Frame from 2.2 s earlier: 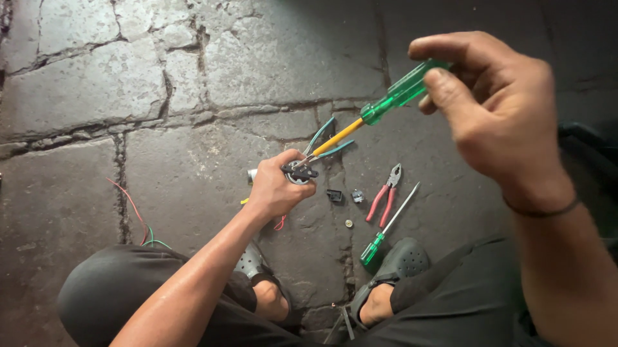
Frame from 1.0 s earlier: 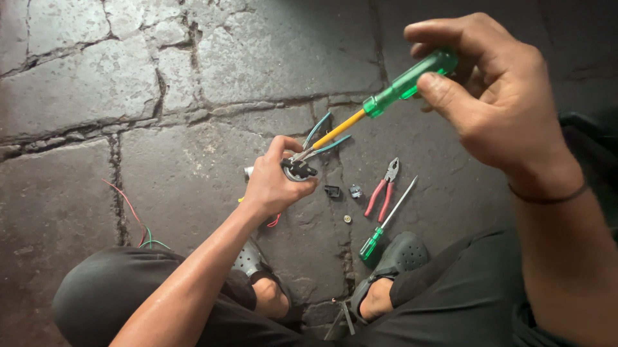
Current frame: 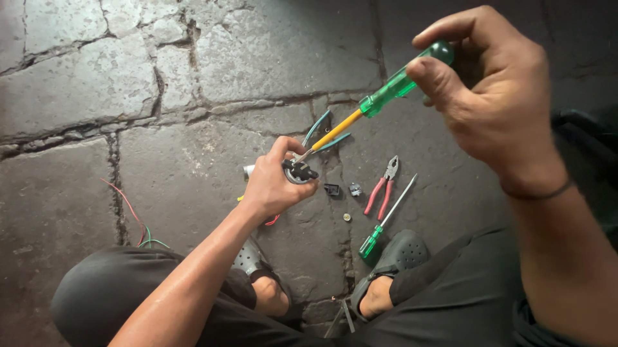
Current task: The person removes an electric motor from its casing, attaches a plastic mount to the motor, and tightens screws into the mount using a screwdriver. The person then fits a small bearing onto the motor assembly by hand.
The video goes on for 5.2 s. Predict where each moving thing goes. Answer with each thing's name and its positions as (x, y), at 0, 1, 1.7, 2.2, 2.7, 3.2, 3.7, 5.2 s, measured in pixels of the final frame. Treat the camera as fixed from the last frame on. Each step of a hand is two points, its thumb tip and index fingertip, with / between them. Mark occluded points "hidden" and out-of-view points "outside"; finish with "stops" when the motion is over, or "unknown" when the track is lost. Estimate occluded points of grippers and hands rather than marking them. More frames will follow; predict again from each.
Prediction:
green screwdriver with yellow shaft: (366, 108) (368, 111) (368, 116) (367, 117) (368, 118) (370, 118) (374, 119) (390, 136)
electric motor with black mount and wires: (298, 173) (299, 174) (292, 173) (293, 175) (294, 174) (295, 175) (298, 177) (324, 195)
left hand: (314, 183)/(300, 153) (315, 185)/(300, 157) (320, 186)/(299, 175) (318, 185)/(297, 180) (320, 184)/(297, 178) (320, 184)/(298, 177) (326, 196)/(302, 182) (350, 218)/(330, 209)
right hand: (413, 64)/(419, 42) (416, 68)/(410, 39) (429, 87)/(408, 55) (422, 87)/(406, 65) (431, 83)/(414, 62) (426, 83)/(413, 59) (423, 92)/(407, 64) (470, 9)/(465, 94)

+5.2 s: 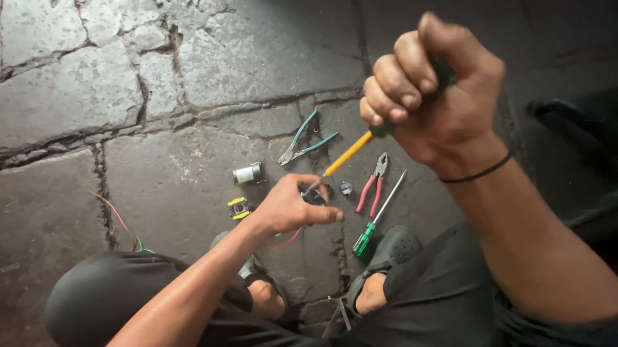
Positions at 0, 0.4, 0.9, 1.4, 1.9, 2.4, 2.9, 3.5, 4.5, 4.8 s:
green screwdriver with yellow shaft: (372, 133) (382, 133) (387, 140) (379, 127) (384, 132) (383, 130) (385, 123) (386, 121) (398, 126) (402, 142)
electric motor with black mount and wires: (313, 195) (319, 200) (330, 217) (327, 208) (327, 211) (328, 211) (327, 201) (320, 196) (316, 186) (277, 158)
left hand: (339, 215)/(320, 208) (347, 221)/(328, 216) (354, 246)/(339, 236) (355, 228)/(336, 224) (357, 235)/(340, 230) (358, 231)/(339, 229) (354, 222)/(333, 219) (347, 210)/(329, 205) (335, 190)/(315, 180) (309, 160)/(287, 157)
right hand: (441, 8)/(441, 89) (458, 5)/(471, 79) outside/(447, 91) outside/(432, 75) outside/(471, 72) (447, 2)/(446, 71) (458, 3)/(450, 70) (452, 7)/(443, 68) (472, 8)/(451, 72) (385, 86)/(384, 100)

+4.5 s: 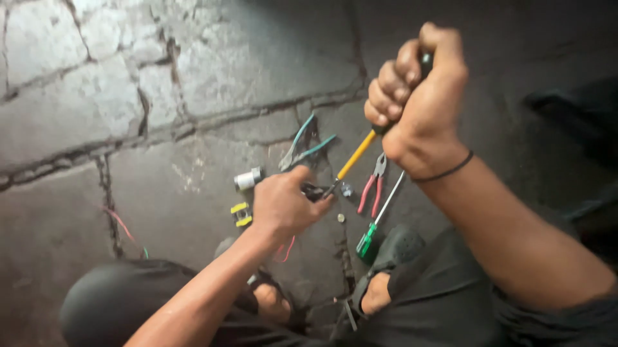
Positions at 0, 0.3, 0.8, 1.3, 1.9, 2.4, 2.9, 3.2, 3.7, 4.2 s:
green screwdriver with yellow shaft: (375, 132) (385, 145) (380, 230) (373, 251) stops
electric motor with black mount and wires: (310, 193) (269, 168) (265, 161) (279, 165) (271, 169) (266, 159) (275, 157) (260, 169) (289, 217) (295, 223)
small round metal bearing: (341, 218) (341, 218) (341, 218) (330, 219) (330, 181) (331, 118) (320, 166) (294, 152) (240, 139) (237, 161)
left hand: (329, 195)/(309, 187) (301, 169)/(279, 167) (300, 161)/(278, 153) (303, 172)/(285, 159) (297, 171)/(279, 161) (296, 159)/(282, 155) (307, 160)/(292, 155) (287, 163)/(290, 165) (304, 178)/(314, 178) (314, 189)/(321, 189)
right hand: (439, 16)/(426, 76) (370, 92)/(371, 105) (351, 244)/(351, 231) (339, 227)/(345, 217) (322, 210)/(330, 201) (337, 113)/(345, 101) (338, 155)/(343, 137) (334, 165)/(326, 142) (322, 186)/(308, 165) (321, 198)/(306, 179)

